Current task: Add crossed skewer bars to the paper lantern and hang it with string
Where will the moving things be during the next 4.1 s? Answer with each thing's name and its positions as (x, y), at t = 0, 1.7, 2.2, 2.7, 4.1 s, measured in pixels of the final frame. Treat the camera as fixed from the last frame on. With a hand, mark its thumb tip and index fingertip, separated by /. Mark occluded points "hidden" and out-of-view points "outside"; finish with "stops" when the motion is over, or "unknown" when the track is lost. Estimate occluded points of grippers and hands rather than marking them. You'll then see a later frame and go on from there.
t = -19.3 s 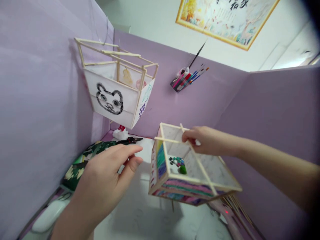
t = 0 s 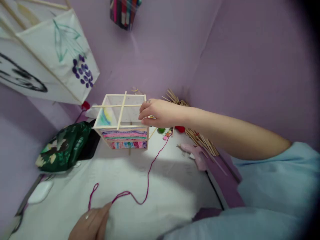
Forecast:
colorful paper lantern with crossed skewers: (124, 122) (106, 177) (106, 177) (106, 177) (90, 154)
right hand: (142, 121)/(141, 123) (174, 192)/(167, 186) (135, 112)/(133, 113) (119, 121)/(117, 118) (121, 115)/(121, 112)

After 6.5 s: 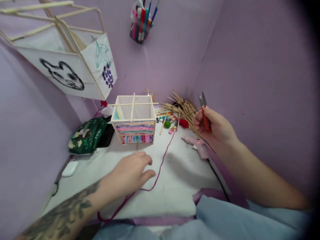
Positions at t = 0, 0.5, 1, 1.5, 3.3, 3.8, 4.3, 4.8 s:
magenta string: (138, 191) (162, 166) (151, 163) (145, 163) (158, 159) (173, 155) (162, 163) (157, 166)
red-handled thread snips: (205, 113) (199, 194) (170, 173) (163, 169) hidden (224, 163) stops
left hand: (153, 167)/(149, 162) (159, 172)/(159, 173) (149, 164)/(148, 164) (145, 163)/(145, 164) (134, 160)/(136, 158) (102, 160)/(104, 159) (124, 160)/(126, 159) (157, 150)/(159, 153)
right hand: (202, 107)/(202, 117) (200, 193)/(191, 192) (166, 167)/(159, 170) (159, 165)/(153, 170) unknown

